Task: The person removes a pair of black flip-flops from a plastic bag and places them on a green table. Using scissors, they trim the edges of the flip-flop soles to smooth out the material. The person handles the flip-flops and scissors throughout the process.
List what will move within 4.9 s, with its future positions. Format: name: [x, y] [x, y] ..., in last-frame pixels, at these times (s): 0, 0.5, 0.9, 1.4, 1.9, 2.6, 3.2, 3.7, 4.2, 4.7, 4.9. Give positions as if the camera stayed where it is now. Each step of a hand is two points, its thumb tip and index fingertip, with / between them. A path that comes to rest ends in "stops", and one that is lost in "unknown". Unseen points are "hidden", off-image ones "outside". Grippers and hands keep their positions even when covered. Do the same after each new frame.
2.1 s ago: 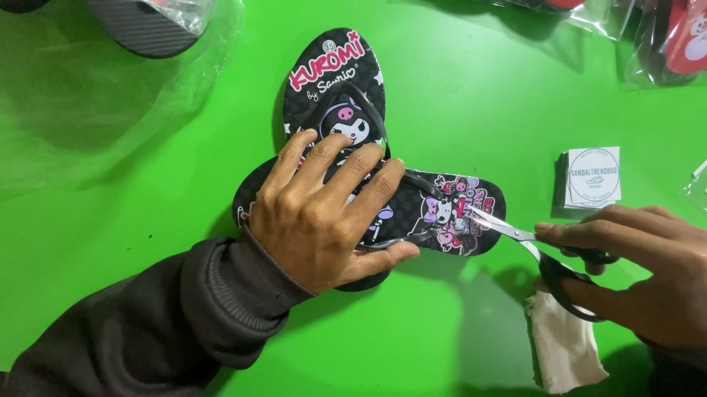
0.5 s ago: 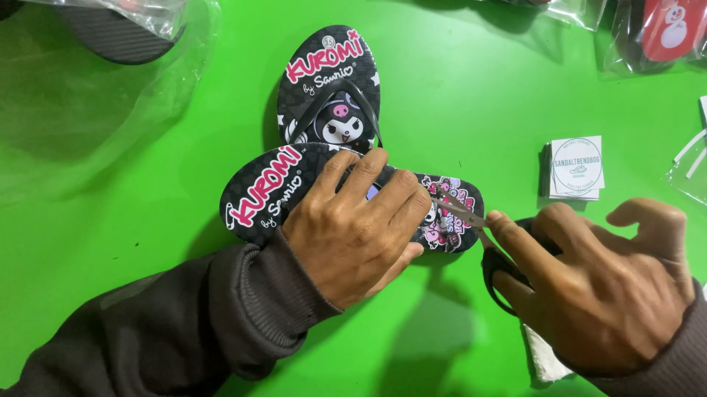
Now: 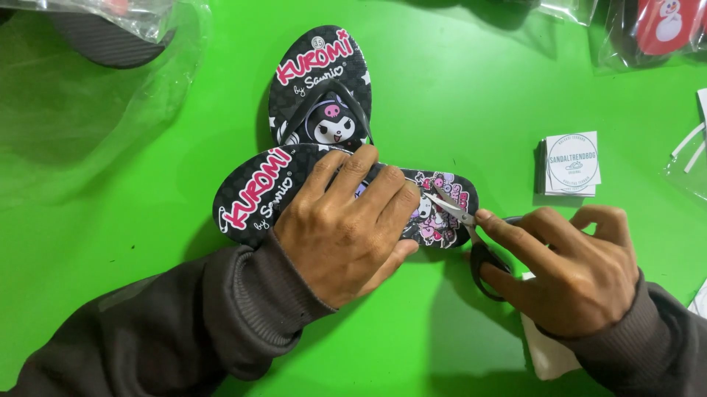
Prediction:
black Kuromi flip-flop: [347, 201] [348, 200] [349, 200] [357, 200] [362, 201] [359, 201] [354, 201] [372, 201] stops
black-handled scissors: [479, 232] [492, 212] [487, 206] [484, 213] [482, 214] [491, 221] [478, 206] [488, 201] [474, 207] [478, 207] [480, 205]
left hand: [415, 243]/[407, 191] [415, 246]/[406, 188] [416, 246]/[406, 188] [422, 247]/[417, 187] [424, 245]/[417, 189] [419, 245]/[417, 194] [419, 244]/[415, 193] [434, 238]/[420, 196] stops
right hand: [480, 250]/[484, 219] [514, 213]/[489, 196] [503, 225]/[493, 196] [494, 249]/[485, 197] [497, 234]/[490, 203] [509, 247]/[492, 201] [507, 224]/[487, 193] [517, 191]/[496, 191] [492, 220]/[476, 194] [490, 225]/[475, 194] [502, 211]/[489, 192]

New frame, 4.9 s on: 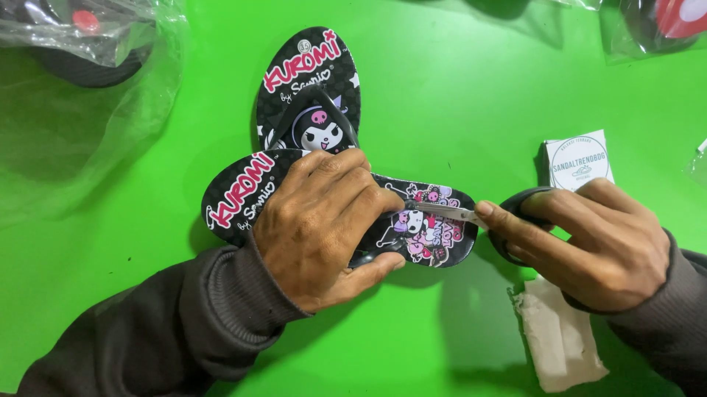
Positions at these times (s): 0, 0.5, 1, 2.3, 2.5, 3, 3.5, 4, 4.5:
black Kuromi flip-flop: [340, 210] [340, 212] [335, 215] [336, 222] [330, 222] [318, 220] [364, 240] [371, 223] [384, 192]
black-handled scissors: [484, 218] [482, 214] [484, 223] [496, 225] [484, 211] [473, 216] [493, 234] [505, 234] [539, 209]
left hand: [405, 256]/[392, 208] [406, 255]/[395, 210] [403, 257]/[392, 212] [394, 252]/[396, 197] [374, 218]/[372, 193] [261, 217]/[251, 148] [323, 249]/[296, 195] [306, 225]/[293, 211] [292, 251]/[315, 265]
right hand: [513, 227]/[490, 205] [515, 215]/[486, 199] [503, 245]/[481, 211] [511, 247]/[495, 203] [495, 239]/[488, 185] [479, 247]/[472, 195] [487, 279]/[480, 204] [494, 269]/[505, 204] [512, 249]/[520, 186]

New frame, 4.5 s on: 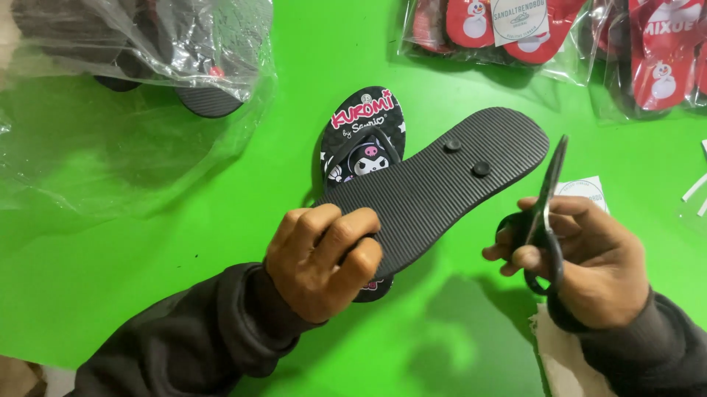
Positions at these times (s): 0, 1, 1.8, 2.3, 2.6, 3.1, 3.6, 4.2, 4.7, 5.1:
black Kuromi flip-flop: [425, 196] [416, 240] [396, 233] [396, 232] [397, 234] [398, 236] [399, 238] stops
black-handled scissors: [544, 228] [493, 215] [516, 259] [513, 263] [513, 262] [519, 268] stops
left hand: [356, 235]/[369, 251] [377, 223]/[356, 170] [361, 229]/[348, 186] [366, 230]/[341, 178] [367, 235]/[344, 178] [367, 235]/[343, 181] [370, 236]/[349, 182] stops
right hand: [522, 261]/[527, 211] [486, 249]/[478, 196] [527, 285]/[520, 239] [526, 291]/[516, 241] [520, 287]/[517, 244] [531, 282]/[521, 251] [524, 295]/[521, 246] [534, 283]/[522, 256] [519, 301]/[518, 252] [533, 286]/[521, 254]

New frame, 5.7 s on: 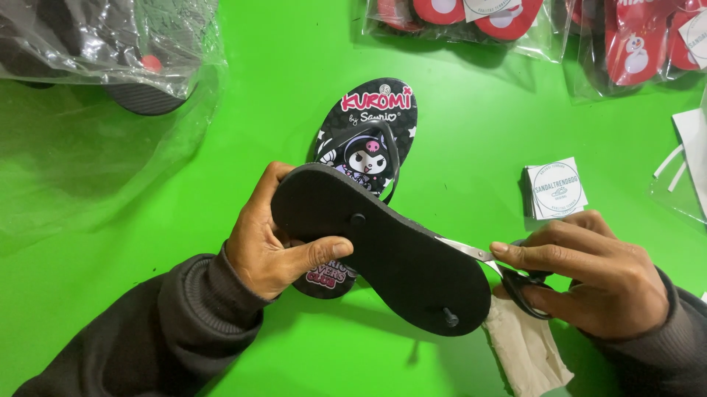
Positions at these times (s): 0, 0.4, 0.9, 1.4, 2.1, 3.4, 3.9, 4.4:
black Kuromi flip-flop: [380, 248] [380, 248] [372, 232] stops
black-handled scissors: [498, 266] [498, 266] [504, 252] [509, 259] [508, 255] [485, 242] stops
left hand: [347, 246]/[320, 190] [348, 246]/[323, 191] [337, 236]/[300, 183] [335, 237]/[295, 182] [337, 239]/[300, 186] stops
right hand: [512, 279]/[500, 254] [516, 279]/[501, 255] [515, 269]/[506, 235] [521, 272]/[515, 241] [523, 276]/[513, 242] [505, 265]/[489, 229] [500, 253]/[486, 227] [502, 259]/[493, 234]

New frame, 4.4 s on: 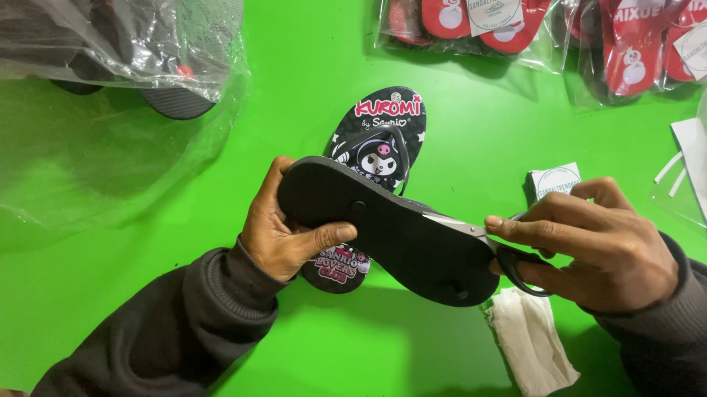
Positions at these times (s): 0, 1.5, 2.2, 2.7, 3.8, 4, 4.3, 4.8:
black Kuromi flip-flop: [388, 230] [377, 218] [373, 218] [366, 206] [370, 202] [372, 205] [375, 211] [378, 217]
black-handled scissors: [493, 239] [513, 270] [501, 277] [510, 265] [527, 254] [518, 259] [511, 268] [509, 273]
left hand: [351, 232]/[318, 182] [316, 222]/[291, 166] [320, 216]/[283, 166] [315, 211]/[279, 160] [313, 203]/[282, 152] [318, 207]/[287, 157] [321, 211]/[288, 161] [324, 206]/[293, 167]
right hand: [508, 257]/[499, 231] [523, 279]/[524, 256] [512, 283]/[504, 262] [520, 264]/[512, 246] [500, 254]/[533, 237] [494, 258]/[510, 231] [535, 255]/[506, 238] [510, 267]/[504, 244]

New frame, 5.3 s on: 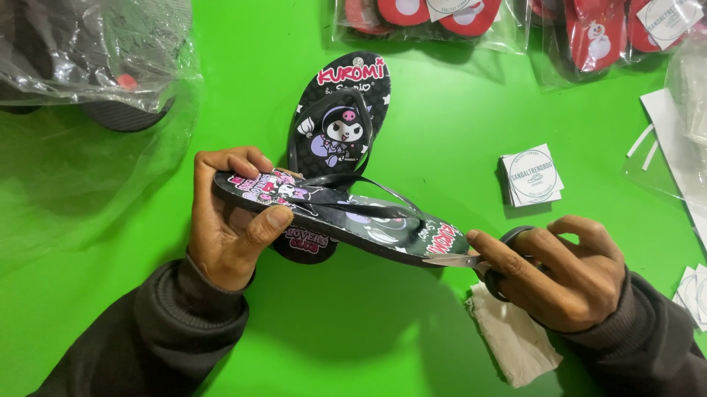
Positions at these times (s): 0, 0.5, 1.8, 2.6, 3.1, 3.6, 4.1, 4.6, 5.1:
black Kuromi flip-flop: [342, 219] [341, 219] [339, 225] [338, 226] [339, 226] [339, 227] [331, 222] [345, 222] [360, 215]
black-handled scissors: [483, 264] [481, 264] [473, 268] [473, 267] [473, 266] [470, 268] [483, 265] [531, 193] [547, 187]
left hand: [281, 211]/[247, 175] [281, 212]/[247, 175] [287, 224]/[249, 183] [289, 226]/[247, 187] [287, 225]/[248, 186] [290, 228]/[248, 188] [288, 240]/[241, 195] [311, 294]/[224, 267] [270, 241]/[250, 201]
right hand: [494, 254]/[476, 235] [476, 264]/[474, 236] [459, 264]/[470, 236] [463, 271]/[472, 237] [475, 266]/[475, 244] [464, 268]/[468, 240] [447, 274]/[473, 238] [492, 222]/[486, 194] [499, 216]/[503, 183]

